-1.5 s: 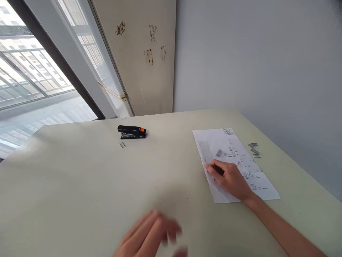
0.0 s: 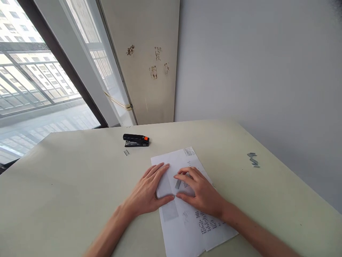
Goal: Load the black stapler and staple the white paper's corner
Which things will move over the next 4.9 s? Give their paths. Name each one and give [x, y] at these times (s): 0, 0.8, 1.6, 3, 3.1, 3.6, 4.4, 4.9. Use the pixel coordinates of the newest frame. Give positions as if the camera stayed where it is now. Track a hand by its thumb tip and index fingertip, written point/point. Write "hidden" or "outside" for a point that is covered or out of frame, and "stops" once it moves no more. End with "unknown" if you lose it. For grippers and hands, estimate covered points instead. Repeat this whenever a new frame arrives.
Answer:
black stapler: [136, 140] [136, 140] [173, 152] [199, 183] [198, 183] [196, 184] [195, 180] [195, 181]
white printed paper: [187, 200] [150, 207] [150, 207] [128, 207] stops
silver staple strip: [178, 184] [228, 162] stops
left hand: [173, 197]/[171, 165] [127, 149]/[127, 142] [171, 157]/[164, 152] [153, 174]/[153, 177] [156, 175]/[156, 178] [187, 191]/[180, 191] [143, 158]/[141, 157] [126, 148]/[124, 150]
right hand: [180, 193]/[175, 179] [207, 172]/[203, 170] [209, 165]/[206, 163] [212, 168]/[203, 168] [212, 167]/[204, 167] [198, 187]/[194, 179] [198, 184]/[196, 179] [197, 183]/[197, 179]

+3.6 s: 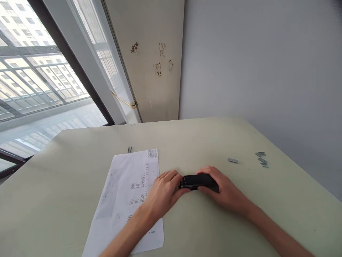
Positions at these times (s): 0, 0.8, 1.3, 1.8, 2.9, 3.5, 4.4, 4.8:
black stapler: [199, 182] [198, 178] [198, 178] [198, 177] [197, 177] [196, 177] [199, 183] [197, 190]
silver staple strip: [129, 150] hidden hidden [158, 160] [169, 175] [172, 177] [178, 188] hidden
left hand: [189, 188]/[182, 188] [146, 155]/[145, 154] [130, 145]/[129, 147] [153, 160]/[154, 162] [169, 177]/[172, 175] [172, 181]/[174, 179] [175, 191]/[174, 194] [182, 193]/[177, 195]
right hand: [201, 185]/[197, 177] [200, 182]/[199, 176] [200, 181]/[200, 177] [200, 181]/[199, 175] [208, 172]/[203, 169] [207, 174]/[201, 172] [201, 184]/[198, 179] [198, 192]/[195, 185]

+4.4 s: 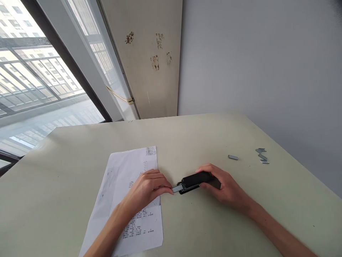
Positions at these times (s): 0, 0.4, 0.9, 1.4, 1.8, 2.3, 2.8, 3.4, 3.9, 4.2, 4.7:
black stapler: [199, 181] [196, 189] [193, 186] [195, 180] [197, 180] [198, 178] [194, 179] [184, 178] [183, 181] [198, 177] [186, 177]
white printed paper: [127, 198] [127, 198] [127, 198] [131, 205] [145, 220] [159, 225] [167, 231] [165, 232] [165, 231] [166, 230] [164, 234]
left hand: [174, 190]/[173, 193] [181, 192]/[176, 193] [169, 180]/[164, 174] [134, 152]/[131, 155] [150, 166]/[146, 169] [158, 173]/[151, 180] [163, 178]/[157, 186] [163, 180]/[157, 187] [163, 180]/[157, 187] [163, 180]/[157, 187] [160, 179]/[154, 186]
right hand: [201, 182]/[197, 177] [198, 191]/[195, 184] [197, 187]/[194, 181] [199, 181]/[196, 177] [199, 181]/[196, 177] [199, 180]/[196, 175] [193, 162]/[188, 159] [174, 160]/[173, 159] [173, 164]/[173, 161] [173, 166]/[173, 160] [180, 160]/[174, 161]

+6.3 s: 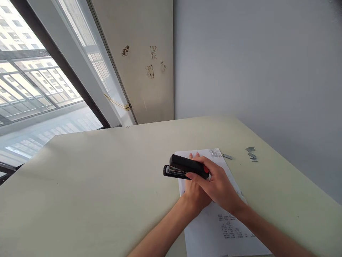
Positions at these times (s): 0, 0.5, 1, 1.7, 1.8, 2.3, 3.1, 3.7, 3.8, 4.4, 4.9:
black stapler: [187, 167] [193, 161] [177, 173] [174, 176] [174, 177] [172, 176] [174, 177] [185, 162] [188, 161] [164, 171] [154, 171]
white printed paper: [219, 207] [220, 195] [212, 194] stops
silver staple strip: hidden hidden hidden hidden hidden [151, 180] [161, 183] [165, 187] [165, 187] [149, 174] [165, 183]
left hand: [216, 179]/[215, 159] [211, 170]/[214, 159] [166, 183]/[164, 173] [155, 186]/[161, 170] [152, 181]/[157, 166] [140, 159]/[151, 164] [146, 168]/[151, 162] [170, 194]/[167, 184] [169, 193]/[168, 184] [150, 178]/[154, 171] [167, 190]/[170, 175]
right hand: [188, 172]/[188, 165] [193, 164]/[194, 158] [177, 176]/[178, 171] [190, 168]/[182, 164] [190, 169]/[182, 164] [180, 179]/[178, 170] [177, 177]/[173, 176] [187, 165]/[189, 162] [189, 163]/[191, 160] [166, 176]/[164, 170] [168, 174]/[165, 173]

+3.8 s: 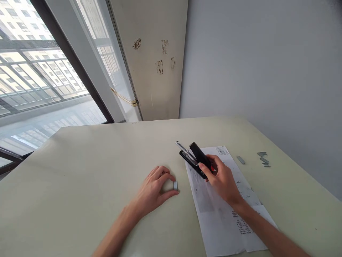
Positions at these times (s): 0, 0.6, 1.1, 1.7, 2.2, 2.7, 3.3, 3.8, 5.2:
black stapler: [198, 161] [173, 169] [163, 168] [163, 168] [163, 168] [165, 170] [122, 164] [141, 163] [183, 167]
white printed paper: [223, 197] [223, 197] [223, 197] [223, 197] [223, 197] [223, 197] [165, 201] [115, 203] [118, 196]
silver staple strip: [175, 186] [164, 171] [180, 182] [255, 171] hidden hidden [254, 177] stops
left hand: [178, 192]/[177, 183] [162, 175]/[165, 168] [179, 189]/[182, 174] [179, 190]/[189, 188] [147, 172]/[149, 166] [167, 174]/[165, 165] [124, 166]/[116, 161] [143, 165]/[136, 160] [181, 177]/[171, 152]
right hand: [200, 163]/[201, 160] [175, 174]/[173, 168] [182, 173]/[176, 171] [246, 170]/[243, 170] [233, 174]/[234, 158] [227, 174]/[228, 159] [176, 172]/[174, 159] [147, 167]/[140, 160] [195, 172]/[191, 164]

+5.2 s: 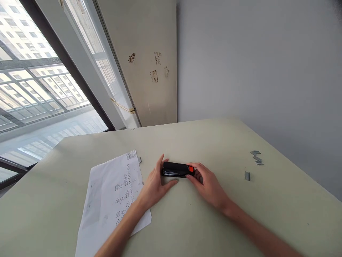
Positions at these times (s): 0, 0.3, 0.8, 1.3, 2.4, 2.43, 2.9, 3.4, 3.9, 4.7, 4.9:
black stapler: [178, 170] [162, 150] [134, 139] stops
white printed paper: [114, 201] [114, 201] [114, 201] [120, 197] [153, 196] [154, 195] [173, 176] [200, 167] stops
left hand: [176, 180]/[166, 156] [159, 155]/[155, 147] [127, 145]/[119, 139] [137, 158]/[127, 150] [116, 157]/[120, 159] [117, 157]/[121, 159] [118, 158]/[121, 161] stops
right hand: [189, 174]/[186, 166] [191, 175]/[188, 164] [191, 176]/[187, 166] [190, 176]/[187, 169] [166, 189]/[167, 168] [167, 189]/[168, 167] [185, 174]/[187, 158] [225, 163]/[220, 151] [258, 164]/[253, 160] [257, 181]/[256, 167] [218, 167]/[220, 155]

